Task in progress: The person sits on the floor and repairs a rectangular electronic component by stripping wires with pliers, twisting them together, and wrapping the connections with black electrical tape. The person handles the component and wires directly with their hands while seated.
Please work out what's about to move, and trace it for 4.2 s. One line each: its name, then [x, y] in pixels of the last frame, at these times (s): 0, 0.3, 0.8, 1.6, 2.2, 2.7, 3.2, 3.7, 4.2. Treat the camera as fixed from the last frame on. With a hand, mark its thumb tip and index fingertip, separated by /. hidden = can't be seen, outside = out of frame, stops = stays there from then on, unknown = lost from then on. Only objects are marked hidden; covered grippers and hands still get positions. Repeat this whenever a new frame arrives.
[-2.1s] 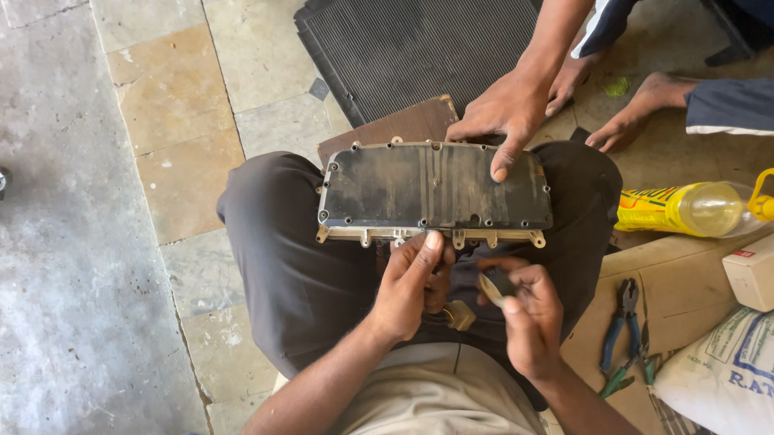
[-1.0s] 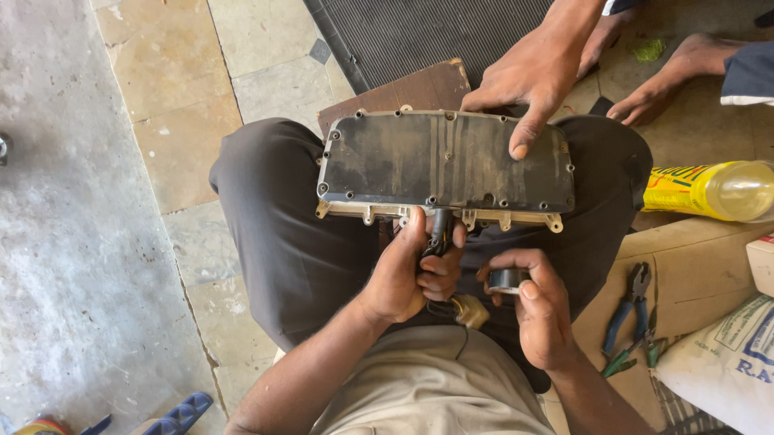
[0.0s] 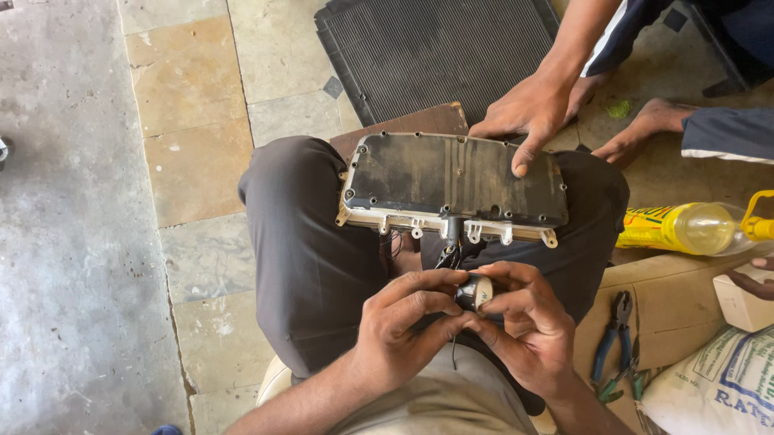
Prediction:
black electrical tape roll: [474, 292] [479, 303] [474, 296] [508, 289] [488, 260] [480, 265] [502, 247] [505, 242] [496, 234]
left hand: [472, 321]/[456, 299] [466, 327]/[455, 294] [448, 314]/[443, 299] [456, 301]/[445, 282] [434, 258]/[449, 246] [438, 266]/[447, 257] [437, 240]/[440, 242] [434, 229]/[441, 229] [447, 237]/[445, 236]
right hand: [472, 326]/[484, 309] [472, 334]/[501, 272] [471, 332]/[472, 304] [491, 295]/[486, 292] [468, 259]/[477, 233] [457, 269]/[477, 248] [476, 243]/[488, 252] [482, 235]/[501, 238] [487, 240]/[500, 241]

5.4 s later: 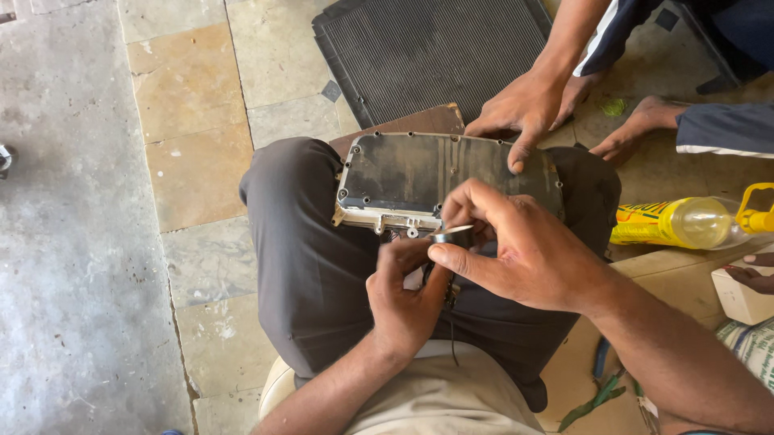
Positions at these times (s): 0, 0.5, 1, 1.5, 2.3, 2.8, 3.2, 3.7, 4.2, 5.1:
black electrical tape roll: [453, 237] [423, 245] [420, 241] [484, 252] [447, 224] [426, 229] [434, 234] [431, 234] [424, 240] [491, 240]
left hand: [448, 256]/[418, 232] [427, 241]/[427, 234] [430, 237]/[426, 226] [455, 265]/[446, 244] [463, 259]/[441, 225] [433, 243]/[424, 224] [432, 241]/[433, 236] [430, 239]/[432, 241] [430, 235]/[428, 242] [465, 263]/[457, 236]
right hand: [441, 259]/[453, 229] [504, 244]/[472, 206] [461, 266]/[456, 234] [477, 266]/[479, 246] [452, 240]/[458, 213] [492, 242]/[488, 220] [470, 260]/[451, 238] [468, 256]/[467, 240] [458, 255]/[465, 234] [503, 252]/[513, 232]

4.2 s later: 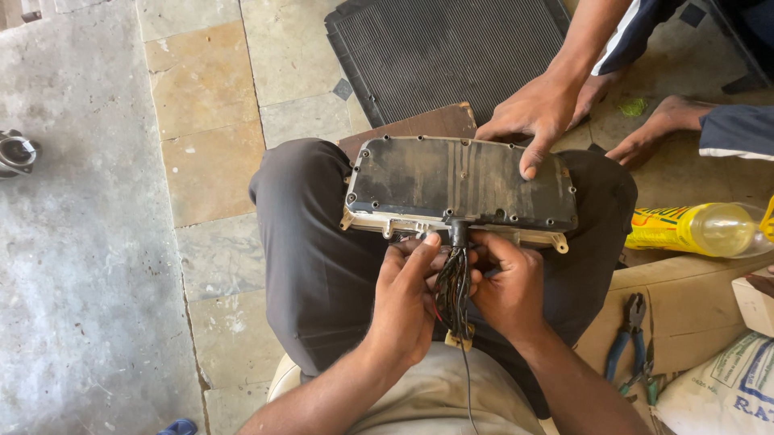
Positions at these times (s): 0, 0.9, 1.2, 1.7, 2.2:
black electrical tape roll: [423, 243] [492, 245] [499, 245] [418, 241] [435, 239]
left hand: [429, 239]/[428, 246] [464, 268]/[458, 240] [461, 268]/[449, 240] [450, 277]/[435, 245] [435, 251]/[452, 257]
right hand: [458, 259]/[466, 238] [504, 257]/[514, 237] [516, 257]/[530, 232] [419, 250]/[439, 234] [470, 263]/[462, 236]

